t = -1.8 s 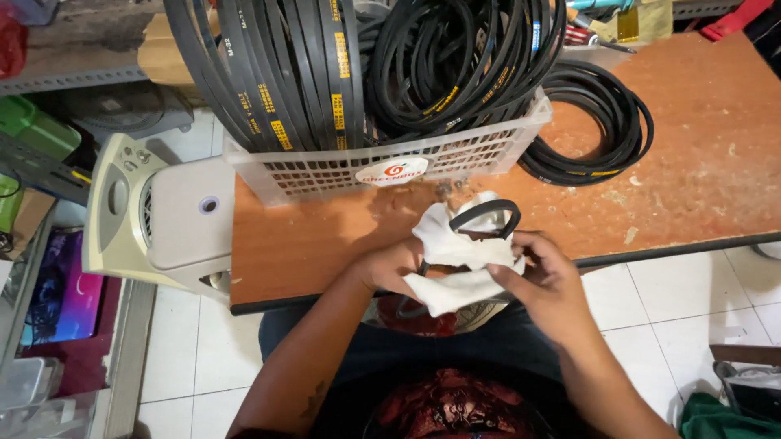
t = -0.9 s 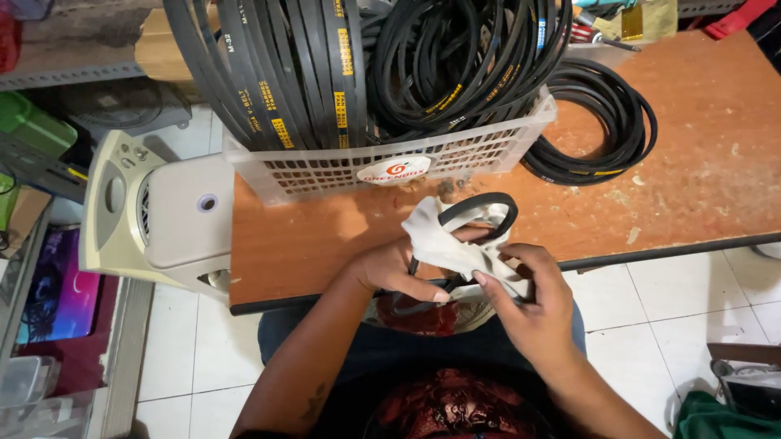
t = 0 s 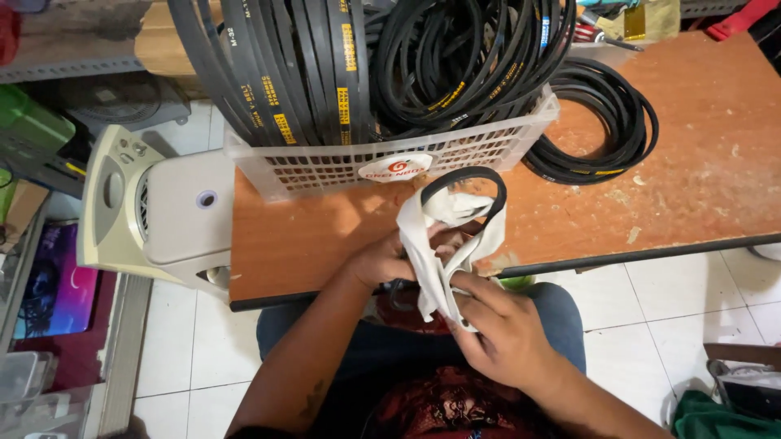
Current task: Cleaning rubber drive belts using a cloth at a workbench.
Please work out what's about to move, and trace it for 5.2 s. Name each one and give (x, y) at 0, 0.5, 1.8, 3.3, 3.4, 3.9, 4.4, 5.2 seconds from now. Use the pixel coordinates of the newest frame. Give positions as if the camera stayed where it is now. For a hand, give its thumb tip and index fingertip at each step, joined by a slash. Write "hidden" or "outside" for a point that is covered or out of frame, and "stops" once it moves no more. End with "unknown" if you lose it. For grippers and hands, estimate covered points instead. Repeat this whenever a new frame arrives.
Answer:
black rubber drive belt: (449, 239) (451, 240) (443, 289) (480, 266) (479, 284) (452, 275) (451, 253) (475, 259)
white cloth: (447, 248) (455, 230) (466, 277) (507, 250) (504, 273) (476, 263) (479, 236) (508, 241)
left hand: (433, 273)/(455, 236) (432, 237)/(467, 217) (404, 258)/(417, 259) (439, 210)/(449, 207) (445, 226)/(452, 228) (456, 250)/(472, 240) (460, 243)/(458, 266) (410, 222)/(423, 216)
right hand: (454, 312)/(455, 307) (447, 293)/(433, 257) (556, 309)/(543, 302) (549, 317)/(540, 264) (540, 339)/(526, 294) (491, 256)/(498, 262) (502, 234)/(545, 220) (536, 260)/(522, 256)

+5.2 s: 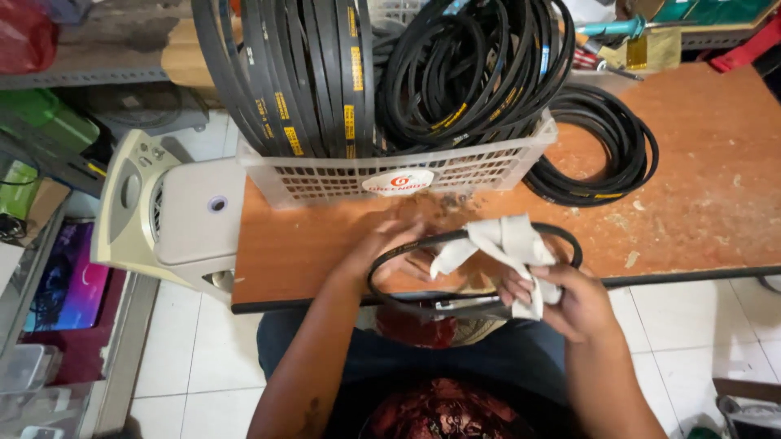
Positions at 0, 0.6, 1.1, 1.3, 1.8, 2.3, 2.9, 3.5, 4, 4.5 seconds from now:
black rubber drive belt: (473, 268) (483, 342) (470, 344) (448, 338) (412, 325) (415, 329) (402, 286) (316, 258) (329, 246) (342, 230)
white cloth: (506, 252) (472, 342) (492, 346) (482, 348) (491, 329) (507, 322) (550, 275) (608, 276) (628, 258) (566, 240)
left hand: (414, 231)/(427, 227) (472, 408)/(432, 309) (479, 401)/(481, 345) (445, 383)/(448, 343) (376, 357)/(382, 309) (402, 352)/(404, 309) (398, 320)/(395, 269) (329, 297)/(312, 237) (342, 269)/(327, 224) (346, 249)/(336, 207)
right hand: (533, 272)/(519, 267) (498, 354)/(444, 347) (498, 374)/(470, 315) (493, 387)/(464, 346) (524, 346)/(526, 328) (542, 339)/(529, 307) (625, 279)/(623, 259) (705, 280)/(686, 253) (737, 246)/(695, 222) (613, 235)/(616, 220)

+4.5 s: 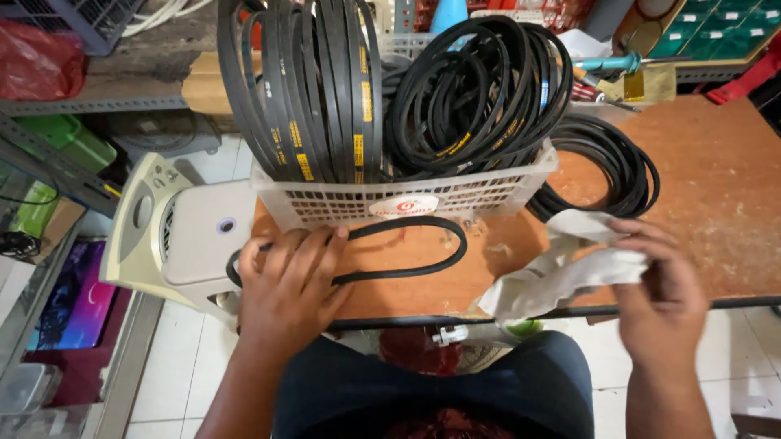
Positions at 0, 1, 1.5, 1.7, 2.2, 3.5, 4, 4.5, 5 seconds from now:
black rubber drive belt: (348, 252) (412, 244) (446, 240) (419, 255) (414, 273) (422, 268) (417, 264) (405, 267) (418, 265)
white cloth: (567, 266) (517, 271) (506, 276) (567, 269) (478, 272) (535, 261) (505, 254) (443, 257) (499, 258)
left hand: (352, 271)/(342, 229) (425, 316)/(385, 220) (425, 290)/(398, 214) (420, 279)/(432, 235) (416, 279)/(435, 261) (420, 285)/(427, 251) (422, 283)/(424, 248) (422, 285)/(418, 255) (423, 281)/(424, 247)
right hand: (614, 261)/(616, 247) (528, 270)/(536, 254) (511, 289)/(496, 264) (557, 269)/(567, 252) (454, 275)/(465, 251) (552, 250)/(546, 233) (506, 258)/(503, 240) (441, 275)/(429, 249) (498, 255)/(503, 236)

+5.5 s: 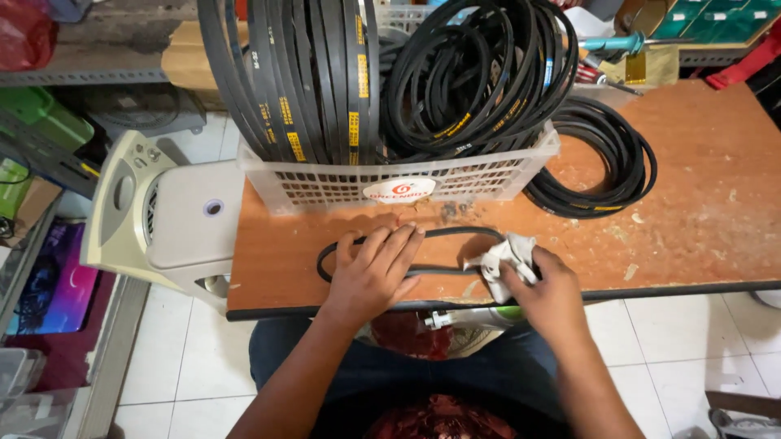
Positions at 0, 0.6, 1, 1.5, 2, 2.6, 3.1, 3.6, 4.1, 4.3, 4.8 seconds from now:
black rubber drive belt: (415, 254) (422, 245) (421, 251) (418, 245) (409, 222) (415, 232) (418, 249) (412, 237) (408, 223) (404, 224) (415, 218)
white cloth: (506, 263) (545, 236) (511, 242) (515, 232) (458, 270) (512, 209) (433, 232) (504, 226) (446, 239) (442, 231) (447, 240)
left hand: (421, 269)/(422, 234) (427, 274)/(412, 220) (428, 279)/(417, 219) (426, 272)/(406, 213) (423, 263)/(378, 202) (428, 267)/(414, 225) (429, 271)/(409, 238) (422, 262)/(401, 219) (412, 251)/(393, 210) (406, 256)/(393, 213) (401, 256)/(374, 220)
right hand: (498, 266)/(521, 266) (558, 234)/(570, 213) (482, 230)/(497, 199) (513, 232)/(527, 201) (464, 288)/(475, 255) (512, 211)/(549, 183) (422, 254)/(406, 227) (515, 232)/(520, 209) (452, 235)/(439, 224) (441, 226)/(433, 217) (428, 235)/(425, 242)

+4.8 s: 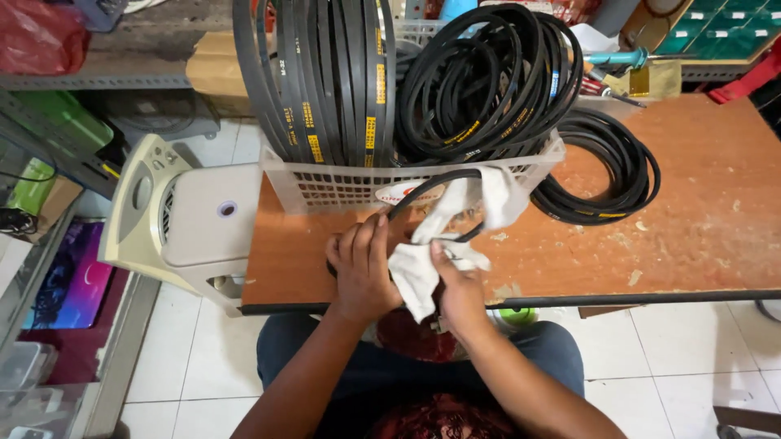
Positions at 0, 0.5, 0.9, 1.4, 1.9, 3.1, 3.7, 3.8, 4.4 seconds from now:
black rubber drive belt: (421, 219) (473, 242) (470, 270) (461, 270) (463, 258) (473, 283) (445, 259) (443, 254) (452, 258)
white cloth: (451, 241) (516, 250) (502, 262) (533, 258) (544, 245) (567, 291) (526, 249) (524, 246) (532, 258)
left hand: (407, 255)/(383, 220) (435, 303)/(407, 244) (450, 279)/(457, 272) (444, 306)/(429, 256) (410, 286)/(417, 283) (436, 288)/(433, 257) (376, 265)/(387, 265) (376, 259)/(384, 263) (385, 273)/(391, 259)
right hand: (434, 237)/(431, 244) (538, 264)/(554, 254) (528, 262)/(528, 250) (536, 254)/(558, 247) (558, 244)/(567, 230) (568, 276)/(577, 267) (541, 250)/(543, 234) stops

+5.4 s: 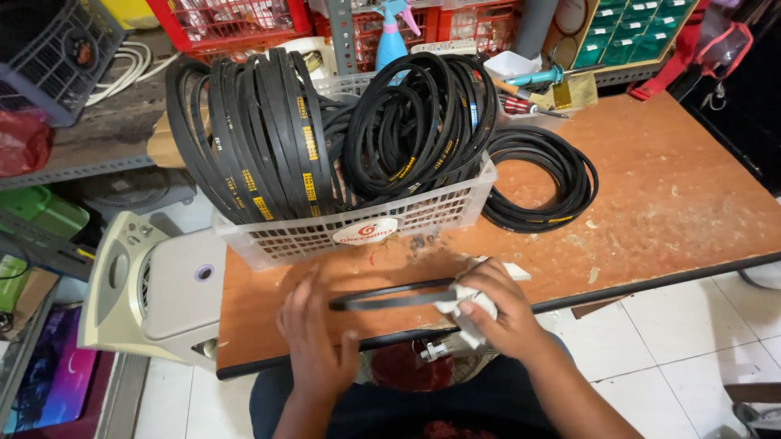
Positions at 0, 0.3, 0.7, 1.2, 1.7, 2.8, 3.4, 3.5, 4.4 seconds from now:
black rubber drive belt: (403, 296) (382, 301) (389, 295) (422, 286) (413, 297) (438, 286) (407, 292) (405, 295) (413, 299)
white cloth: (473, 301) (463, 341) (464, 310) (466, 322) (474, 324) (461, 351) (443, 368) (470, 377) (476, 382)
left hand: (360, 326)/(338, 280) (397, 337)/(397, 333) (384, 355)/(373, 319) (365, 340)/(374, 321) (361, 342)/(360, 323) (411, 372)/(404, 332) (389, 356)/(401, 346) (352, 339)/(363, 338) (378, 347)/(382, 349)
right hand: (462, 306)/(454, 288) (439, 347)/(437, 335) (436, 347)/(439, 334) (452, 351)/(455, 331) (464, 349)/(465, 330) (450, 358)/(453, 341) (435, 363)/(441, 348) (450, 352)/(454, 336) (460, 353)/(464, 337)

